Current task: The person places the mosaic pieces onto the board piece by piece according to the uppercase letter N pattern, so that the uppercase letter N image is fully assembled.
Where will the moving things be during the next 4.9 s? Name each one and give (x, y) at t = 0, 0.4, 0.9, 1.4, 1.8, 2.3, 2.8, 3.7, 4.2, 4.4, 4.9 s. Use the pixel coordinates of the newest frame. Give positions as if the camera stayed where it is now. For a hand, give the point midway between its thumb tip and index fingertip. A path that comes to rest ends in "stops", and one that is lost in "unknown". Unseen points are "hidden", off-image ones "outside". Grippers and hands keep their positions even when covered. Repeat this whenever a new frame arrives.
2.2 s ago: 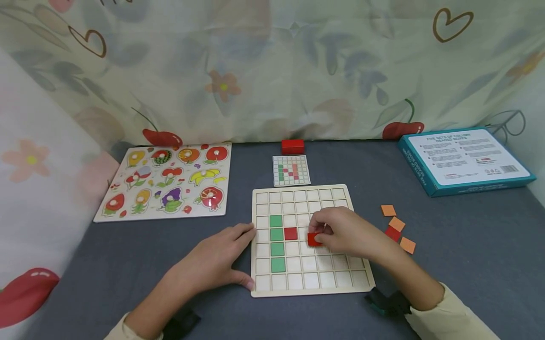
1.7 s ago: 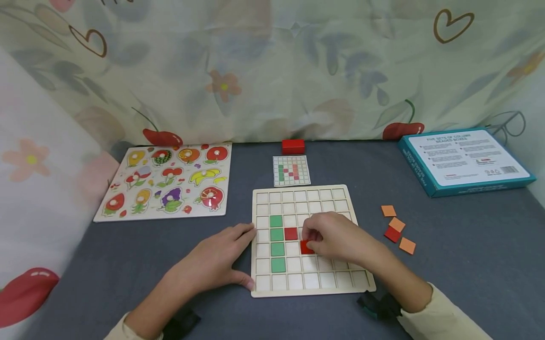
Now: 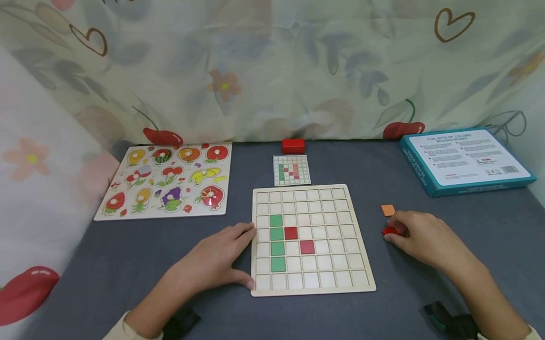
red square tile: (390, 231) (388, 232) (382, 235) (366, 238) (347, 245) (327, 258) stops
orange square tile: (408, 245) (408, 245) (408, 245) (408, 245) (408, 245) (408, 245) (408, 245) (405, 245) (403, 244) (397, 246) (382, 250)
right hand: (382, 232) (378, 231) (376, 232) (361, 233) (342, 240) (323, 252) (321, 259) (376, 242) (397, 246) (391, 246) (378, 247)

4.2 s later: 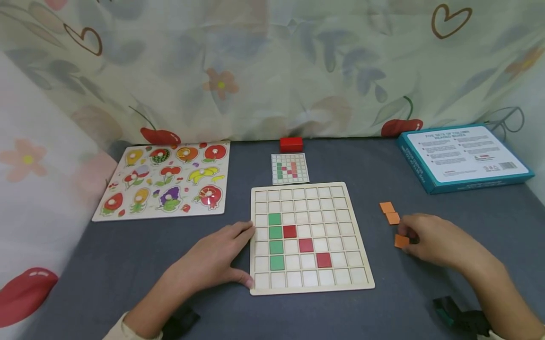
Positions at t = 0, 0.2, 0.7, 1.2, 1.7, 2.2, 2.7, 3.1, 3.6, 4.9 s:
orange square tile: (402, 242) (396, 243) (381, 248) (370, 243) (344, 234) (323, 241) stops
orange square tile: (387, 207) (387, 207) (387, 207) (387, 207) (387, 207) (387, 207) (387, 207) (387, 207) (387, 207) (378, 219)
right hand: (396, 243) (389, 243) (377, 245) (366, 239) (341, 231) (321, 237) (322, 242) (320, 242) (325, 241) (369, 215)

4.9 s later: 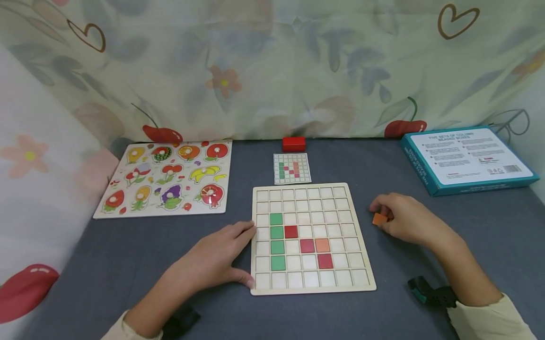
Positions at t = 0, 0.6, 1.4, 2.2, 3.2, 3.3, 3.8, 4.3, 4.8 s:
orange square tile: (380, 220) (371, 216) (327, 219) (319, 232) stops
orange square tile: (396, 223) (396, 223) (396, 223) (396, 223) hidden hidden (397, 229) (386, 232) (353, 217)
right hand: (371, 216) (362, 213) (324, 216) (317, 228) (370, 228) (377, 228) (384, 229) (378, 225) (350, 213)

